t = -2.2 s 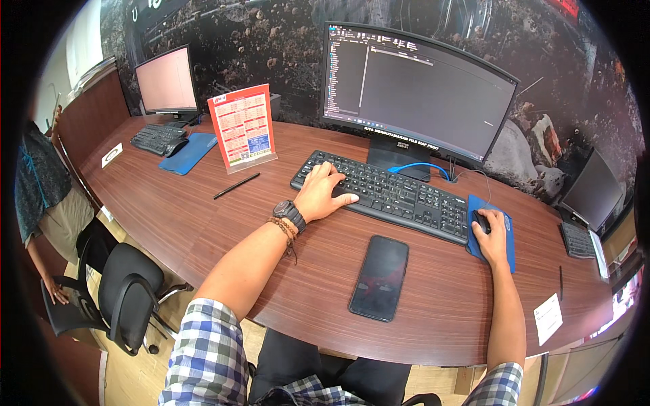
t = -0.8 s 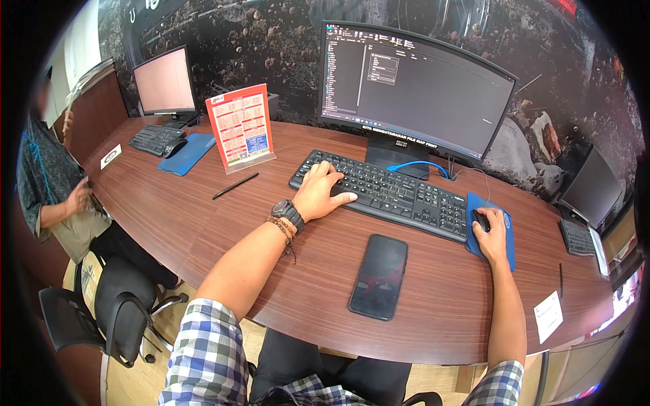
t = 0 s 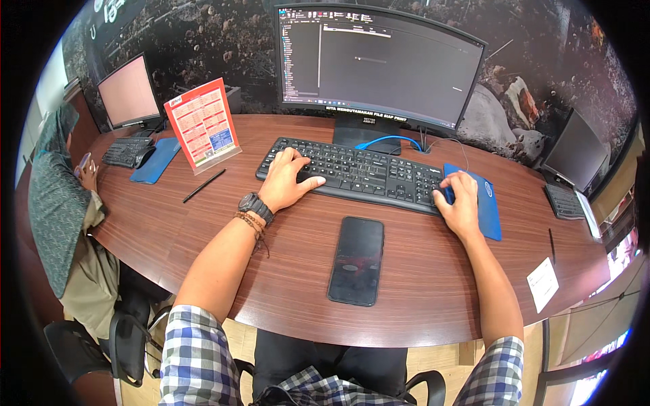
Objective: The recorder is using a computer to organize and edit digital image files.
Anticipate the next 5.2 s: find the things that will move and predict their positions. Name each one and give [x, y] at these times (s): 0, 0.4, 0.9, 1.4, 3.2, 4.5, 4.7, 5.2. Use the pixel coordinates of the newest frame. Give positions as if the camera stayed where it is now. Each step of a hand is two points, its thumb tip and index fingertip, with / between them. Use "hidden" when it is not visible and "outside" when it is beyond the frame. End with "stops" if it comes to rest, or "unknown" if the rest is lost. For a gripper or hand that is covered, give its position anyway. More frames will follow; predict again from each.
right hand: [438, 195]/[446, 187] [437, 194]/[439, 193] [453, 190]/[457, 192] [457, 196]/[463, 181] [462, 196]/[464, 184] [374, 190]/[372, 181] [369, 180]/[365, 175] [393, 181]/[391, 176]

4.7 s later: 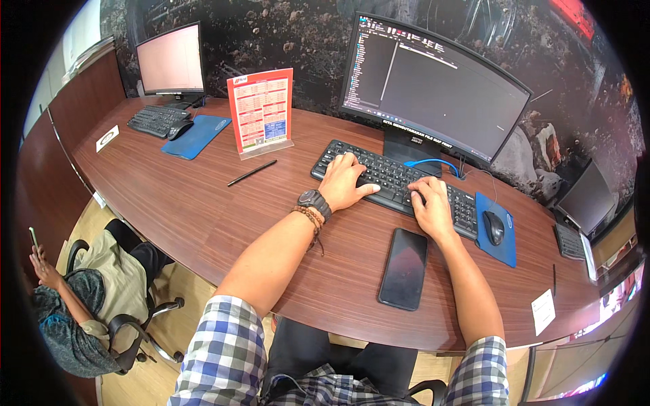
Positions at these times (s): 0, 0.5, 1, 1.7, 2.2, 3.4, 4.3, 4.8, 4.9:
right hand: [415, 196]/[412, 190] [434, 200]/[433, 195] [432, 199]/[431, 194] [396, 176]/[402, 164] [413, 180]/[418, 171] [391, 187]/[392, 178] [478, 209]/[482, 203] [481, 222]/[494, 205] [482, 221]/[496, 204]

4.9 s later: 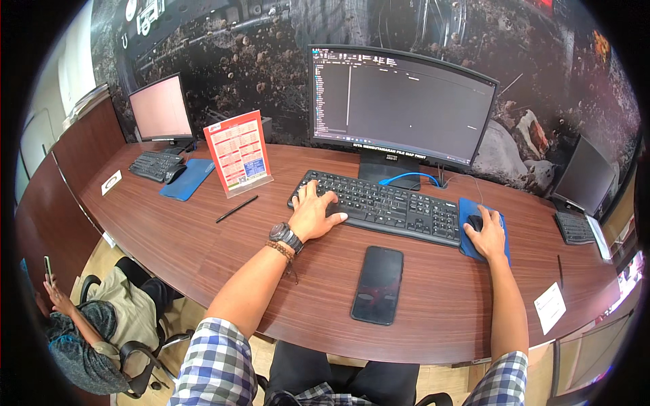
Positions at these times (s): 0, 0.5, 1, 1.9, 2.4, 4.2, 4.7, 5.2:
left hand: [343, 218]/[333, 201] [345, 212]/[333, 187] [347, 210]/[335, 193] stops

